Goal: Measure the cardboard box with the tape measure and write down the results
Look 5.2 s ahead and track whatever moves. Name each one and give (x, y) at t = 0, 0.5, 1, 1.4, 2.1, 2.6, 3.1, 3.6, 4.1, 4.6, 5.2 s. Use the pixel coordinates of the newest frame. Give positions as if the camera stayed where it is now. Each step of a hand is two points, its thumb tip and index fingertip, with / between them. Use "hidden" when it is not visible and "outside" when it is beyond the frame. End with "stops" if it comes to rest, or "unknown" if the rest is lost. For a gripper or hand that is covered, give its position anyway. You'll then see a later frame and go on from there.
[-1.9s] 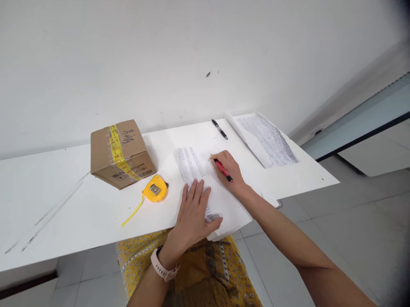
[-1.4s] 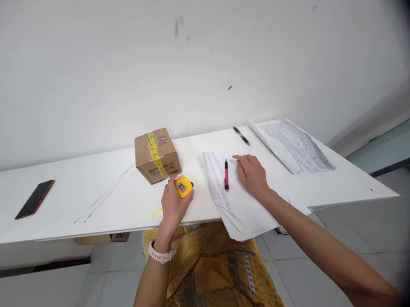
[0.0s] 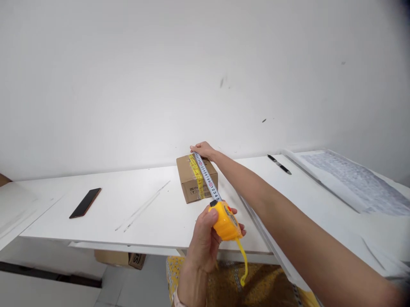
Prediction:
cardboard box with yellow tape: (197, 177) (198, 177) (199, 176) (202, 175) (205, 175) (209, 183) stops
yellow tape measure: (224, 220) (222, 216) (198, 214) (161, 218) (171, 177) (172, 188) (169, 184) (168, 185) (169, 185) (172, 187) (182, 206)
left hand: (216, 208)/(228, 206) (213, 204)/(221, 201) (193, 201)/(201, 198) (162, 208)/(178, 208) (174, 169)/(182, 171) (175, 175)/(184, 179) (173, 173)/(182, 177) (172, 175)/(182, 178) (172, 176)/(181, 178) (176, 181)/(184, 179) (190, 208)/(198, 198)
right hand: (189, 150)/(194, 154) (217, 168)/(211, 168) (200, 142)/(197, 154) (229, 139)/(212, 155) (211, 164)/(211, 173) (217, 163)/(211, 169) (221, 171)/(212, 173) (222, 175)/(214, 174) (219, 175)/(228, 180) (218, 177)/(238, 187) (218, 177)/(237, 188)

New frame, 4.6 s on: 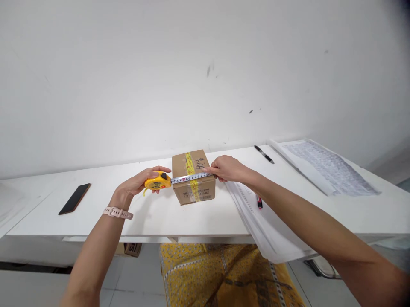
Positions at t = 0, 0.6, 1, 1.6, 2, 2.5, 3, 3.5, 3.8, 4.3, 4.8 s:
cardboard box with yellow tape: (193, 177) (193, 177) (193, 177) (187, 164) (187, 161) (186, 159) (186, 159) (186, 166) stops
yellow tape measure: (158, 182) (166, 200) (169, 212) (175, 201) (184, 186) (190, 188) (190, 189) (191, 209) (211, 253) (234, 230) (217, 193)
red pen: (259, 200) (259, 200) (259, 200) (259, 200) (259, 200) (259, 200) (259, 200) (259, 200) (259, 200) (259, 200) (254, 189)
left hand: (161, 175)/(170, 172) (172, 201)/(182, 191) (177, 207)/(183, 203) (171, 197)/(177, 187) (181, 179)/(185, 175) (191, 184)/(188, 177) (193, 186)/(189, 178) (190, 204)/(188, 194) (213, 253)/(207, 227) (243, 241)/(226, 203) (220, 198)/(220, 183)
right hand: (202, 169)/(220, 179) (202, 170)/(220, 179) (206, 163)/(213, 175) (190, 154)/(187, 150) (192, 147)/(183, 138) (191, 145)/(181, 142) (191, 144)/(182, 142) (192, 157)/(183, 148) (221, 173)/(210, 170) (262, 198)/(253, 202) (267, 177)/(264, 183)

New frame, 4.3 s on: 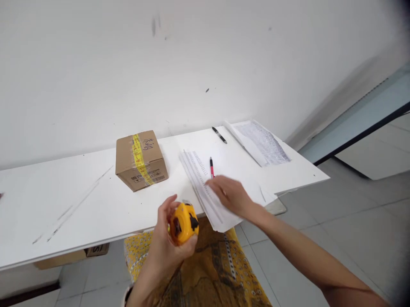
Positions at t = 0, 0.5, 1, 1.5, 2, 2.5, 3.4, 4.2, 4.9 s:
yellow tape measure: (184, 223) (173, 184) stops
red pen: (212, 169) (209, 172) (226, 157) (224, 161) (222, 161) (222, 161) (222, 159) (221, 158) (226, 155)
left hand: (193, 231)/(177, 196) (176, 188)/(176, 173) (201, 181)/(204, 173) (220, 213)/(214, 185) stops
right hand: (211, 184)/(204, 188) (218, 161)/(216, 167) (210, 165)/(212, 167) (208, 169)/(216, 172) (208, 170)/(215, 173) (208, 170)/(216, 173) (209, 169)/(217, 172) (210, 169)/(217, 172) (213, 164)/(218, 168)

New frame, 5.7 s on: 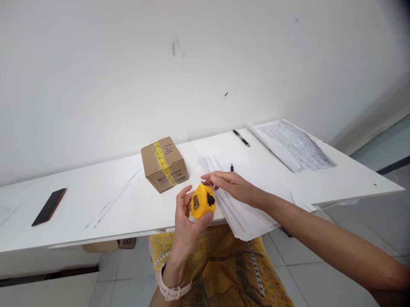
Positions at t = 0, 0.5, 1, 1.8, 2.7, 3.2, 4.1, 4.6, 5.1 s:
cardboard box with yellow tape: (164, 165) (164, 165) (164, 165) (166, 169) (159, 171) (160, 171) (160, 171) (160, 171) (154, 157)
yellow tape measure: (203, 201) (185, 238) (175, 212) (163, 219) (121, 176) (128, 174) (126, 202) (124, 225) (135, 190)
left hand: (209, 211)/(190, 189) (190, 244)/(183, 209) (168, 203)/(182, 196) (161, 208)/(175, 201) (116, 167)/(126, 170) (123, 168)/(135, 168) (125, 210)/(139, 178) (117, 228)/(134, 204) (130, 187)/(141, 177)
right hand: (212, 179)/(203, 181) (167, 155)/(175, 159) (151, 144)/(156, 146) (157, 142)/(161, 143) (171, 157)/(177, 160) (170, 162)/(175, 159) (167, 165)/(179, 167) (166, 181)/(159, 164) (152, 149)/(151, 140)

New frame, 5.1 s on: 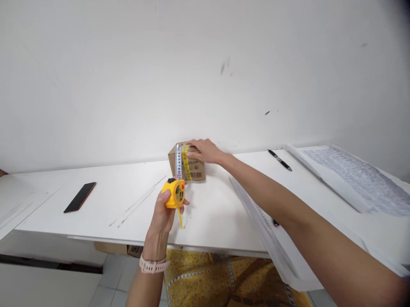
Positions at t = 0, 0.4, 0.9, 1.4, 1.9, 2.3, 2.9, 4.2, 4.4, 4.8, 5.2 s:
cardboard box with yellow tape: (187, 162) (187, 158) (187, 154) stops
yellow tape measure: (174, 193) (181, 177) (183, 171) (186, 171) (189, 184) (190, 186) (189, 187) (264, 265) (227, 210) (217, 193) (214, 191)
red pen: (275, 223) (275, 223) (275, 223) (275, 223) (275, 223) (275, 223) (275, 223) (275, 223) (275, 223) (281, 201) (309, 180)
left hand: (172, 189)/(179, 180) (179, 172)/(185, 170) (181, 165)/(186, 164) (185, 166)/(190, 166) (190, 178)/(192, 179) (190, 180)/(193, 181) (187, 180)/(193, 182) (271, 276)/(244, 219) (237, 218)/(217, 188) (221, 196)/(212, 178) (257, 199)/(254, 191)
right hand: (187, 154)/(186, 145) (187, 144)/(185, 137) (187, 136)/(191, 142) (182, 135)/(191, 141) (182, 136)/(189, 141) (182, 138)/(190, 142) (182, 139)/(190, 143) (276, 220)/(261, 217) (286, 188)/(270, 186) (286, 189)/(282, 196) (281, 189)/(283, 191)

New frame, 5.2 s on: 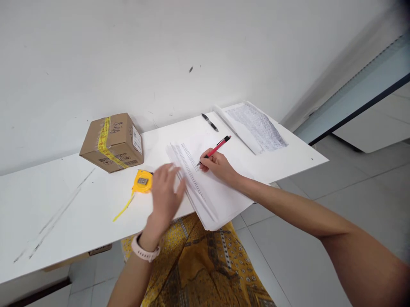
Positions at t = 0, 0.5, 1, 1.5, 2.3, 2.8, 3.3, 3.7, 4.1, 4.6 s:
red pen: (214, 150) (213, 159) (212, 159) (213, 161) (213, 161) (214, 160) (215, 160) (216, 159) (219, 158) (196, 170)
left hand: (181, 178)/(180, 170) (208, 199)/(206, 184) unknown
right hand: (201, 160)/(203, 162) (199, 167)/(206, 168) (199, 167)/(208, 169) (200, 169)/(208, 169) (200, 168)/(208, 169) (201, 167)/(209, 168) (202, 167)/(209, 168) (202, 167)/(210, 168) (203, 160)/(209, 163) (210, 160)/(200, 153)

